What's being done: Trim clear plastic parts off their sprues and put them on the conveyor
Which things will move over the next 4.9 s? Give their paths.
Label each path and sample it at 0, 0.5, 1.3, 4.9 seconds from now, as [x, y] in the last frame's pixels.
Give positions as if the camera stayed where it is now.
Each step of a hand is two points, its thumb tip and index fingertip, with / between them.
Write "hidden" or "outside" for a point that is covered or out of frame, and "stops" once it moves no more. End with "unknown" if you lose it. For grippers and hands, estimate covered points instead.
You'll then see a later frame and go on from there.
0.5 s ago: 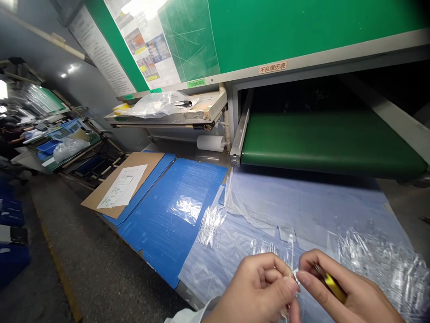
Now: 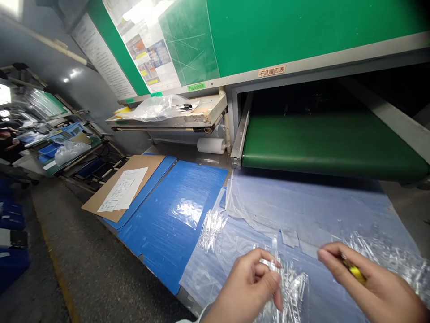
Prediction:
yellow utility knife: [355, 272] [406, 310] outside hidden
clear plastic part: [270, 266] [208, 222] hidden hidden
left hand: [276, 269]/[277, 269] [205, 226]/[208, 231] [221, 256]/[225, 257] [290, 302]/[298, 298]

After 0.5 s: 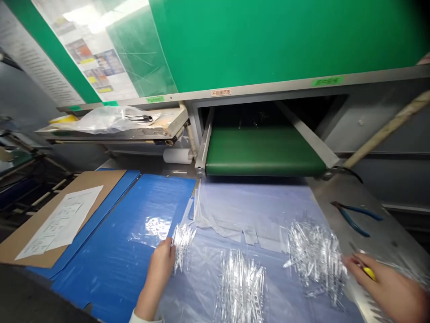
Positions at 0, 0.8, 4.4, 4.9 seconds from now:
yellow utility knife: [322, 278] [374, 309] hidden hidden
left hand: [171, 246]/[175, 250] [188, 275]/[194, 274] [247, 305]/[254, 297] outside/[256, 311]

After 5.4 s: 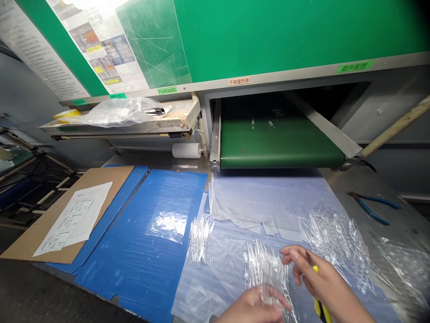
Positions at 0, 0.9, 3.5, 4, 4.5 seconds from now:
yellow utility knife: [318, 287] [302, 267] hidden hidden hidden
bunch of clear plastic parts: [269, 300] [270, 277] [247, 256] [246, 258] [244, 262]
left hand: [285, 304]/[287, 301] [283, 272]/[291, 280] [270, 257]/[267, 262] [268, 258]/[266, 266] [267, 266]/[263, 270]
right hand: [280, 255]/[275, 268] [274, 232]/[287, 252] unknown

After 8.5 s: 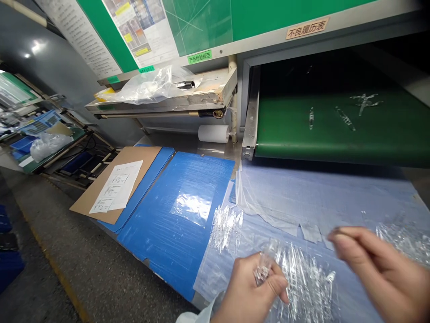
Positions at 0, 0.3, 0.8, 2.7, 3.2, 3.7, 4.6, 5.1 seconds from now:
yellow utility knife: hidden [342, 268] [347, 281] hidden hidden hidden [370, 297] [321, 264]
bunch of clear plastic parts: [263, 269] [266, 265] [273, 271] [272, 273] [272, 271] [268, 275] [287, 283] [283, 282]
left hand: [289, 279]/[286, 288] [293, 271]/[288, 265] [290, 264]/[298, 267] [303, 279]/[289, 281] [298, 278]/[288, 283] [301, 283]/[293, 293] [295, 262]/[302, 272] [310, 279]/[314, 293]
right hand: [317, 251]/[314, 245] [306, 245]/[314, 266] [309, 263]/[323, 283] unknown

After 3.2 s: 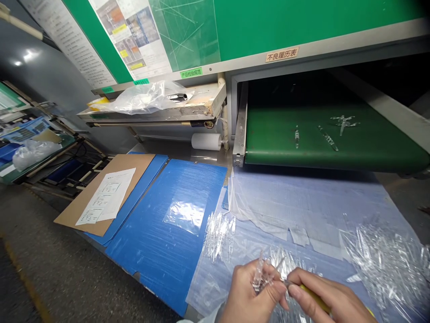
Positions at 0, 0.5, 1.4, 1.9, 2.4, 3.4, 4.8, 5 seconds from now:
yellow utility knife: hidden hidden [352, 295] [306, 265] [319, 305] hidden [276, 258] [286, 267]
bunch of clear plastic parts: [261, 275] [258, 279] [275, 286] [272, 285] [268, 282] [262, 288] [238, 286] [243, 293]
left hand: [284, 279]/[277, 287] [286, 284]/[281, 296] [282, 264]/[290, 274] [295, 280]/[300, 294] [290, 282]/[291, 293] [286, 289]/[289, 309] [246, 248]/[258, 256] [253, 252]/[263, 262]

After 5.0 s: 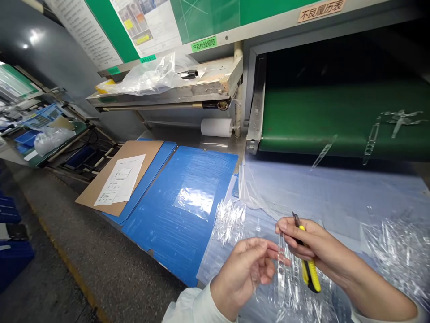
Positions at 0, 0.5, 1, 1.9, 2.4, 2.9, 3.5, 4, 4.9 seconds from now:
yellow utility knife: [306, 256] [310, 266] [314, 276] [316, 277] [336, 250] [307, 256] [278, 238] [313, 257] [316, 276]
bunch of clear plastic parts: [257, 276] [259, 252] [261, 255] [260, 259] [256, 260] [253, 256] [249, 268] [260, 270] [261, 264]
left hand: [269, 239]/[278, 249] [288, 251]/[282, 255] [293, 261]/[285, 263] [289, 260]/[285, 266] [285, 265]/[282, 272] [265, 242]/[264, 253] [256, 233]/[273, 249] [274, 243]/[294, 262] [286, 262]/[289, 277]
right hand: [275, 222]/[282, 237] [291, 248]/[294, 268] [289, 269]/[295, 292] [286, 266]/[293, 287] [314, 242]/[318, 257] [266, 226]/[276, 240] [241, 219]/[250, 229] [281, 221]/[300, 246] [287, 267]/[296, 291]

